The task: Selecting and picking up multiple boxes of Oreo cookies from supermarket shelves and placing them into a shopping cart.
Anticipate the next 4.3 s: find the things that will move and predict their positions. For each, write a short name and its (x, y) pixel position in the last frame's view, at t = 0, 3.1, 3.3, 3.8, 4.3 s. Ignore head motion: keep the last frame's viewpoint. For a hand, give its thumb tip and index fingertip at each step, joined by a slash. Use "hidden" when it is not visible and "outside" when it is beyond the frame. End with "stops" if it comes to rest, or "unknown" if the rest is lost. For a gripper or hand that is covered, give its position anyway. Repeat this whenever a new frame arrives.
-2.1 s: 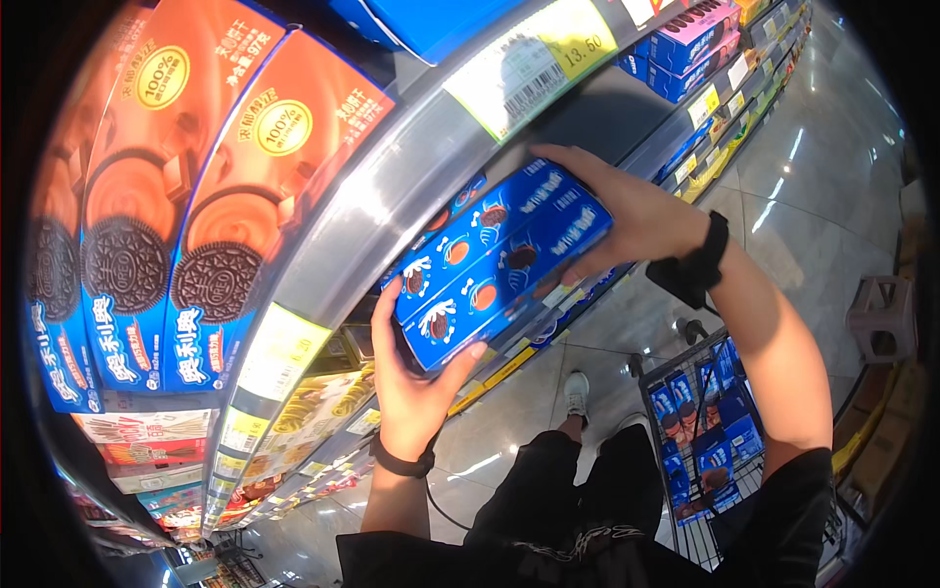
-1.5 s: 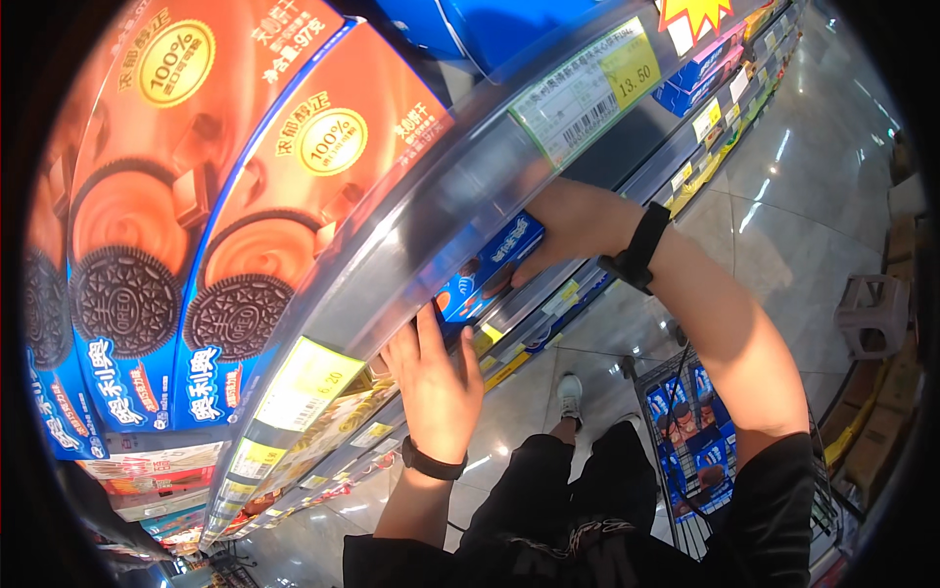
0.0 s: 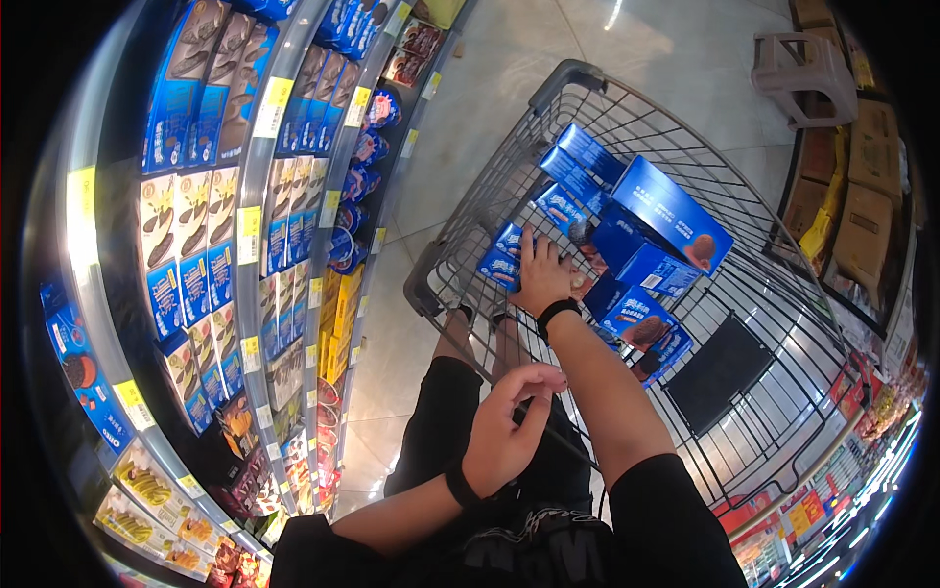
blue and brown Oreo box: (511, 244) hidden (615, 302) (540, 312) (531, 322)
blue and brown Oreo box: (501, 270) hidden (602, 354) (524, 371) (531, 381)
left hand: (547, 394)/(558, 375) (614, 387)/(526, 279) (554, 368)/(507, 292) (545, 393)/(494, 284) (463, 339)/(455, 309)

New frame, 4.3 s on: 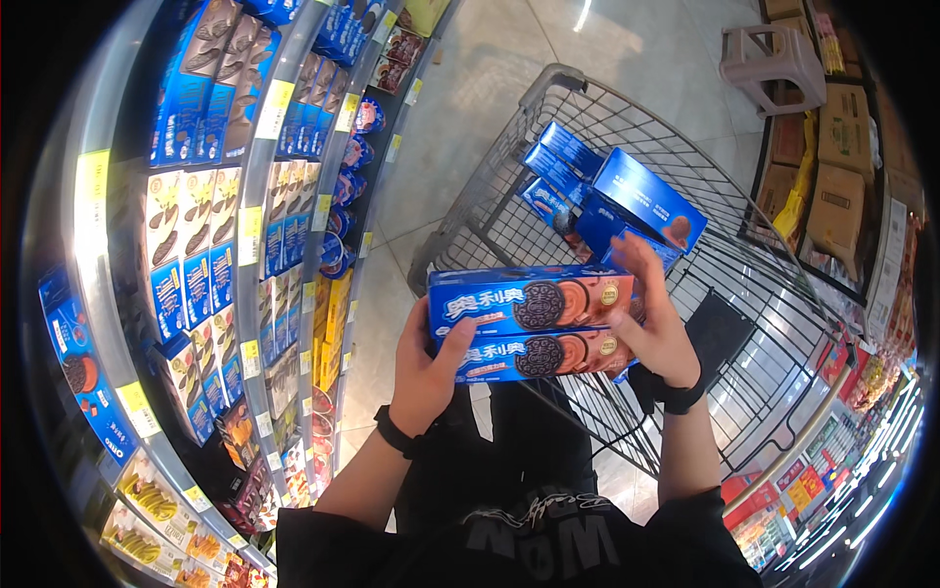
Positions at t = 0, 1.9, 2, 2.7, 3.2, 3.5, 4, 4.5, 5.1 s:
blue and brown Oreo box: (532, 301) (49, 362) (49, 356) hidden hidden hidden hidden hidden hidden
blue and brown Oreo box: (536, 356) (90, 413) (132, 383) (178, 486) (190, 500) (177, 484) (66, 384) hidden hidden
left hand: (471, 321)/(458, 297) (87, 462)/(96, 438) (89, 465)/(100, 443) (163, 570)/(149, 522) outside/(176, 551) (187, 579)/(172, 551) (131, 462)/(95, 472) (92, 478)/(82, 448) (122, 475)/(87, 457)

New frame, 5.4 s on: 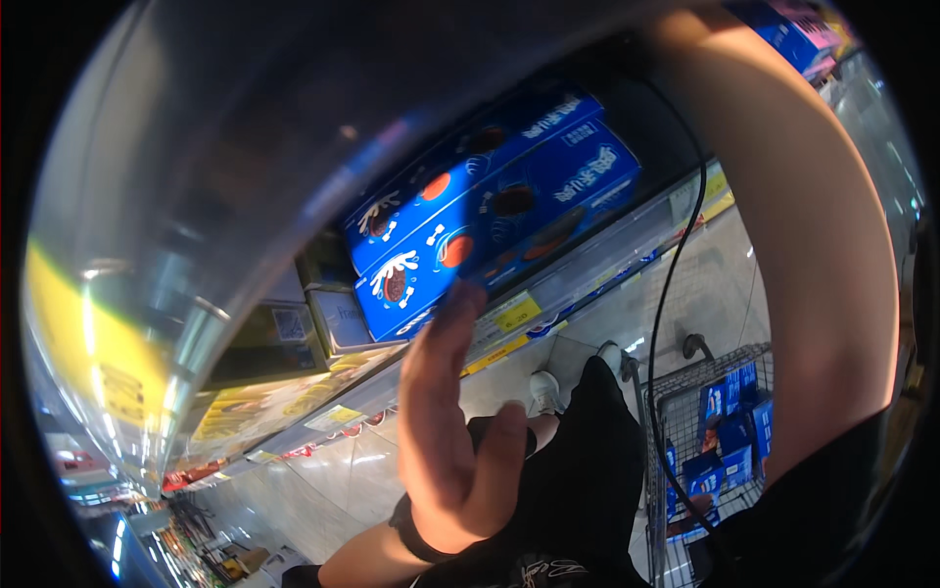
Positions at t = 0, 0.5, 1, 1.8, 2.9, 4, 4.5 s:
blue and brown Oreo box: hidden hidden (713, 495) (647, 467) (674, 479) (701, 507) (689, 468)
blue and brown Oreo box: hidden hidden (721, 533) (670, 526) (694, 543) (682, 543) (678, 544)
left hand: (498, 414)/(451, 306) (646, 452)/(663, 389) (742, 462)/(725, 440) (645, 436)/(645, 429) (664, 482)/(675, 453) (683, 511)/(686, 491) (664, 523)/(684, 484)
right hand: (516, 5)/outside (838, 188)/(829, 118) (760, 479)/(774, 466) (687, 513)/(707, 506) (691, 573)/(715, 563) (721, 556)/(737, 523) (721, 557)/(730, 529)

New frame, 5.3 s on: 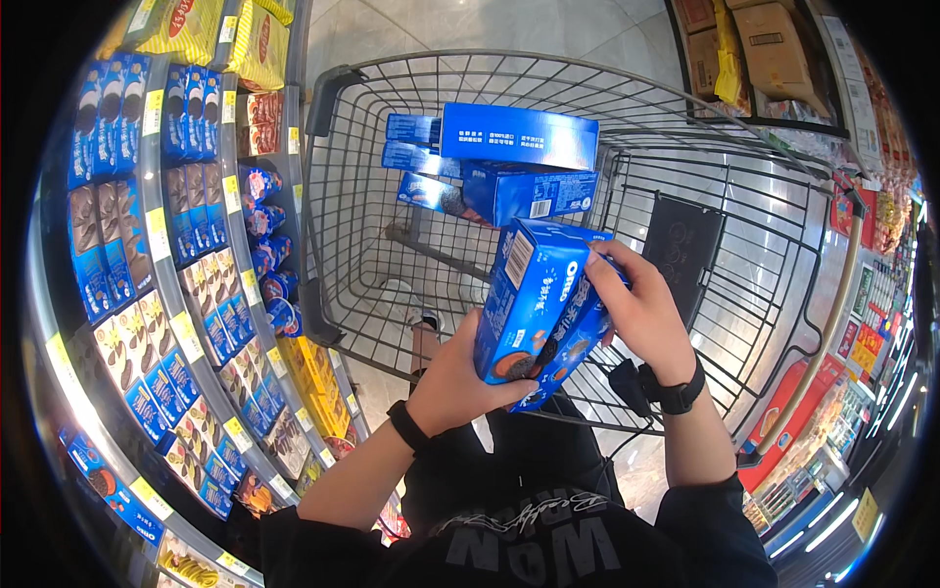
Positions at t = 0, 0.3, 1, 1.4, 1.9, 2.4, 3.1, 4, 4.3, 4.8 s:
blue and brown Oreo box: (526, 304) (521, 302) (505, 311) (503, 314) (493, 313) (492, 308) (480, 299) (468, 286) (478, 300) (479, 305)
blue and brown Oreo box: (573, 335) (565, 333) (576, 327) (554, 328) (546, 317) (548, 317) (585, 354) (589, 365) (581, 373) (571, 360)
left hand: (537, 386)/(506, 327) (533, 383)/(511, 317) (539, 376)/(522, 326) (537, 376)/(515, 321) (529, 381)/(511, 320) (528, 378)/(510, 316) (519, 357)/(509, 311) (516, 350)/(523, 307) (520, 370)/(528, 316) (543, 399)/(550, 322)
right hand: (588, 258)/(581, 261) (567, 302)/(570, 243) (578, 263)/(566, 255) (578, 280)/(554, 259) (566, 326)/(558, 255) (552, 349)/(551, 273) (566, 361)/(582, 301) (541, 391)/(618, 353) (562, 434)/(612, 371) (578, 391)/(590, 310)

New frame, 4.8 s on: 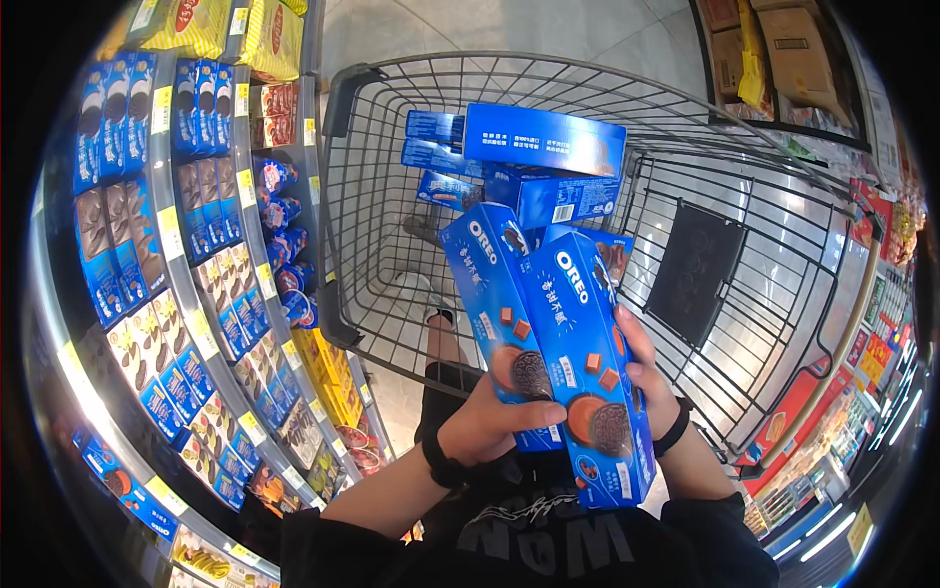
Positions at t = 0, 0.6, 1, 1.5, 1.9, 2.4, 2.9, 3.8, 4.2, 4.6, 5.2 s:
blue and brown Oreo box: (501, 316) (492, 296) (471, 539) hidden hidden outside outside hidden outside (154, 569) (140, 573)
blue and brown Oreo box: (587, 370) (590, 301) (654, 486) hidden hidden hidden hidden hidden hidden hidden hidden
left hand: (560, 414)/(570, 335) (587, 399)/(553, 319) outside/(612, 531) outside unknown
right hand: (593, 400)/(610, 323) (622, 395)/(626, 298) (661, 571)/(722, 448) unknown

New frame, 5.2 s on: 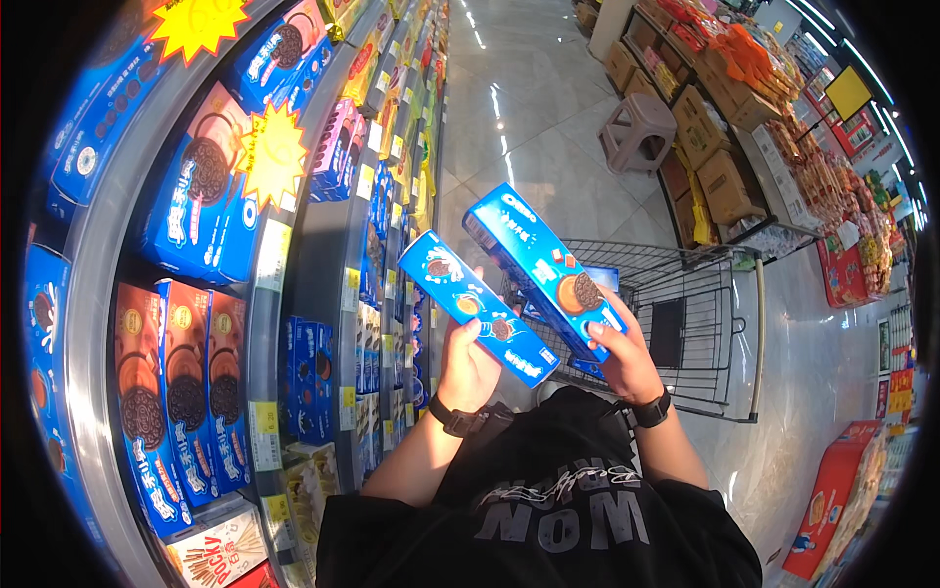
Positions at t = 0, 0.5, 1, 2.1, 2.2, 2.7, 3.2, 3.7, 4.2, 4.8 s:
blue and brown Oreo box: (477, 309) (490, 307) (498, 309) (518, 307) (512, 307) (505, 326) (500, 334) (494, 335) (489, 336) (494, 349)
blue and brown Oreo box: (546, 273) (536, 277) (536, 282) (562, 282) (569, 276) (542, 299) (534, 305) (541, 304) (541, 308) (518, 325)
left hand: (474, 317)/(481, 275) (492, 321)/(499, 281) (502, 317)/(502, 285) (517, 311)/(522, 284) (517, 311)/(516, 287) (538, 324)/(528, 297) (526, 327)/(517, 303) (513, 328)/(511, 304) (494, 329)/(502, 314) (493, 339)/(478, 307)
right hand: (591, 326)/(582, 286) (576, 337)/(570, 288) (573, 335)/(572, 293) (585, 328)/(587, 289) (599, 316)/(601, 281) (583, 341)/(575, 297) (561, 370)/(565, 303) (569, 354)/(569, 299) (570, 358)/(566, 296) (567, 371)/(540, 336)

